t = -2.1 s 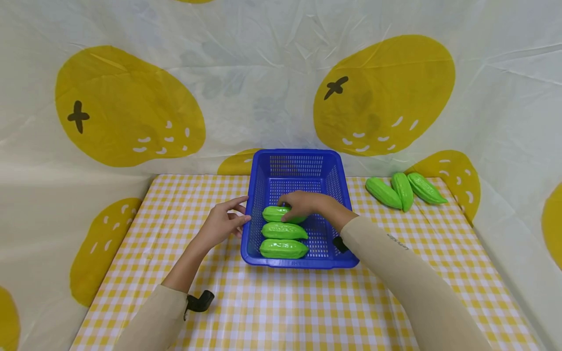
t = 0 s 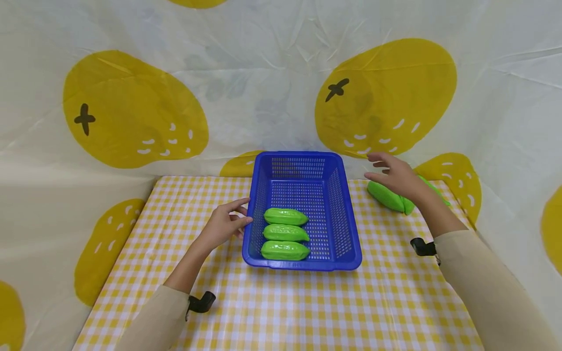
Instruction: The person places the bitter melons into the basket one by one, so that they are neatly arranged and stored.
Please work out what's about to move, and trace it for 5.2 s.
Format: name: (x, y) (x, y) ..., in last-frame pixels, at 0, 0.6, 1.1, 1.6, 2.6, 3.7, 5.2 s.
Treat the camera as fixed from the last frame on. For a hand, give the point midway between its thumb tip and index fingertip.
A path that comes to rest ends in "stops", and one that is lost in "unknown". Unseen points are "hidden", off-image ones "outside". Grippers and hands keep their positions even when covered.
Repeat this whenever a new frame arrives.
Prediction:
green bitter melon: (385, 196) (385, 196) (383, 192) (381, 194) (381, 191) (357, 173) (303, 179)
right hand: (372, 165) (387, 180) (385, 189) (386, 192) (386, 189) (361, 169) (305, 179)

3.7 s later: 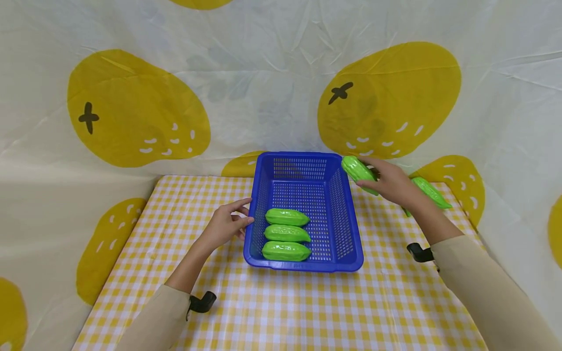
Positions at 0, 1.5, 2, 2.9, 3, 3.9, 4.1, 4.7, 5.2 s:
green bitter melon: (360, 174) (305, 180) (295, 190) (288, 203) stops
right hand: (363, 170) (307, 180) (296, 190) (290, 203) stops

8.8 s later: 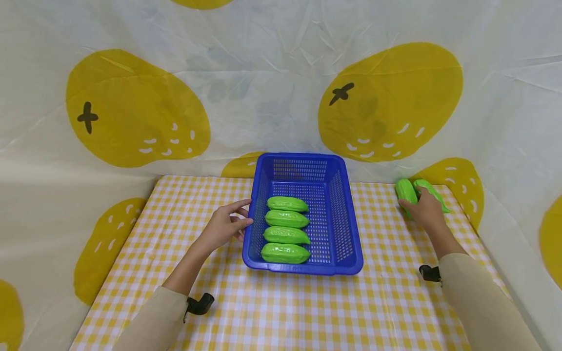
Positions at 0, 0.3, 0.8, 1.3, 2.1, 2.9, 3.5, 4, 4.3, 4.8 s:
green bitter melon: (407, 196) (406, 196) (406, 197) (409, 191) (382, 170) (337, 164) (310, 160) (290, 168) (289, 176) (287, 187)
right hand: (417, 192) (415, 193) (415, 195) (416, 189) (389, 170) (346, 164) (317, 159) (297, 167) (294, 175) (294, 186)

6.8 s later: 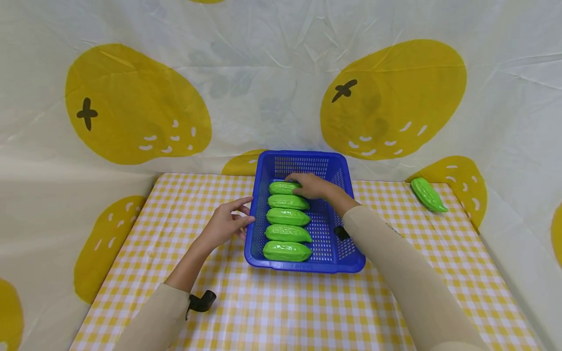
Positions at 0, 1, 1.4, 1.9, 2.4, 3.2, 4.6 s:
right hand: (294, 186) (305, 170) (332, 159) (379, 161) (415, 169) (436, 188) (431, 192)

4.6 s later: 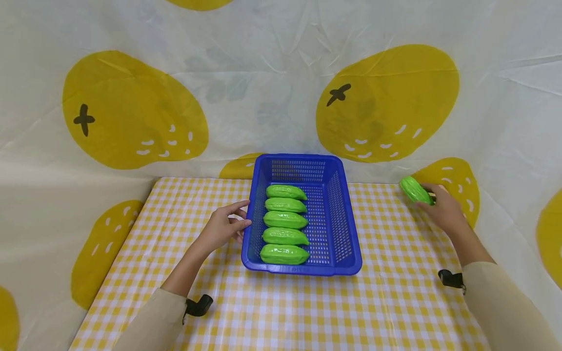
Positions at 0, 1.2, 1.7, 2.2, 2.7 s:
green bitter melon: (417, 192) (372, 170) (345, 163) (321, 160) (303, 160)
right hand: (426, 193) (382, 171) (355, 165) (331, 161) (312, 161)

